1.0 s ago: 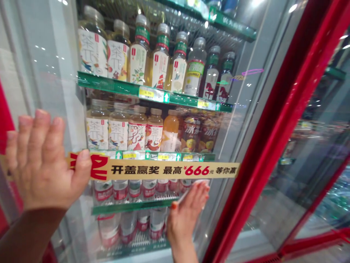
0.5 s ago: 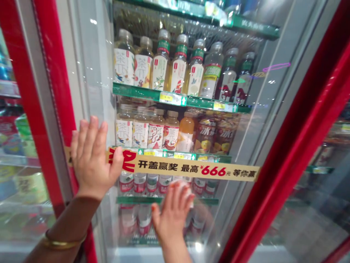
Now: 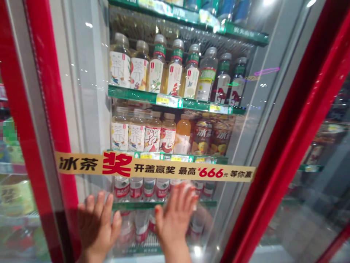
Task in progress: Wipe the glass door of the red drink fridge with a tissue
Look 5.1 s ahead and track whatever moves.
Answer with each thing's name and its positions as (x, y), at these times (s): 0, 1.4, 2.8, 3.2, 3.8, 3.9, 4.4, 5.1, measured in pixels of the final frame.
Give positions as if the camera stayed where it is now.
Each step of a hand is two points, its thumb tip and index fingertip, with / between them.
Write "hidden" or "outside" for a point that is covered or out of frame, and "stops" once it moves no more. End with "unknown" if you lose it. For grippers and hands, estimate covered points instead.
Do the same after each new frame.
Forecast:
white tissue: (184, 190) (218, 179) (225, 191) (225, 193) (210, 190) (187, 204) (193, 198) (239, 176)
right hand: (163, 208)/(177, 190) (190, 193)/(213, 181) (199, 201)/(221, 192) (200, 202)/(220, 192) (190, 200)/(209, 185) (174, 215)/(185, 198) (178, 209)/(188, 192) (213, 185)/(236, 174)

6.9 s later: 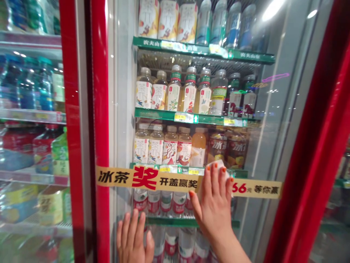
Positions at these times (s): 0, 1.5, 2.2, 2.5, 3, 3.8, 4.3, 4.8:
white tissue: (217, 174) (174, 160) (233, 218) (240, 192) (219, 194) (262, 217) (264, 217) (251, 215)
left hand: (144, 229)/(142, 218) (142, 224)/(126, 213) (162, 202)/(160, 187) stops
right hand: (186, 194)/(198, 174) (150, 190)/(149, 164) (215, 230)/(215, 211) (218, 211)/(233, 193) (203, 217)/(210, 195) (237, 225)/(261, 213) (234, 230)/(254, 217) unknown

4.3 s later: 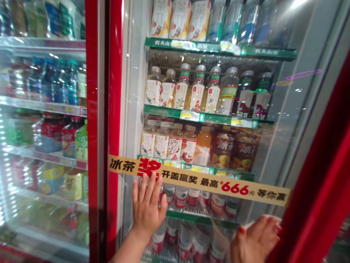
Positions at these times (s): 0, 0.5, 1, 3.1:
white tissue: (265, 221) (250, 216) (235, 211) (140, 165)
left hand: (162, 193)/(160, 178) (162, 193)/(160, 178) (154, 203)/(159, 185) (161, 182)/(152, 150)

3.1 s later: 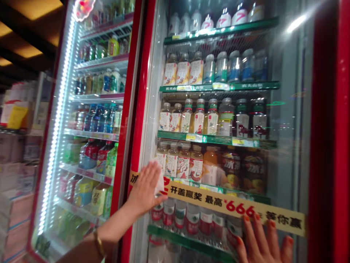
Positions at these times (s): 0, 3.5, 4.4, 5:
white tissue: (156, 178) (154, 204) (163, 207) (157, 161)
left hand: (172, 195)/(165, 165) (170, 220)/(156, 193) (182, 229)/(168, 197) (177, 183)/(159, 157)
right hand: (244, 239)/(248, 221) (239, 240)/(249, 221) (239, 239)/(249, 222) (241, 244)/(251, 228)

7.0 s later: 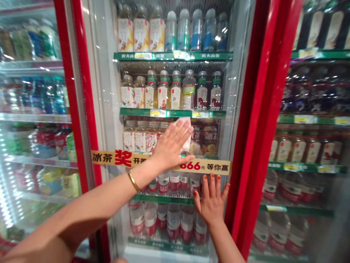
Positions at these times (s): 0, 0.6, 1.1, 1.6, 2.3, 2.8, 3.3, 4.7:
white tissue: (184, 133) (159, 196) (163, 199) (173, 195) (125, 180) (131, 194) (118, 195) (131, 200)
left hand: (193, 159)/(192, 129) (167, 217)/(164, 189) (173, 214)/(162, 190) (183, 215)/(179, 189) (139, 187)/(124, 174) (140, 197)/(132, 185) (130, 201)/(119, 188) (140, 202)/(130, 190)

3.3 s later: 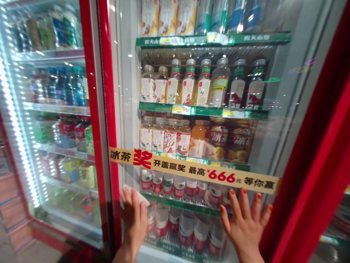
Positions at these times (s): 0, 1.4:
white tissue: (135, 197) (148, 204)
left hand: (146, 204)/(137, 190) (157, 207)/(148, 193)

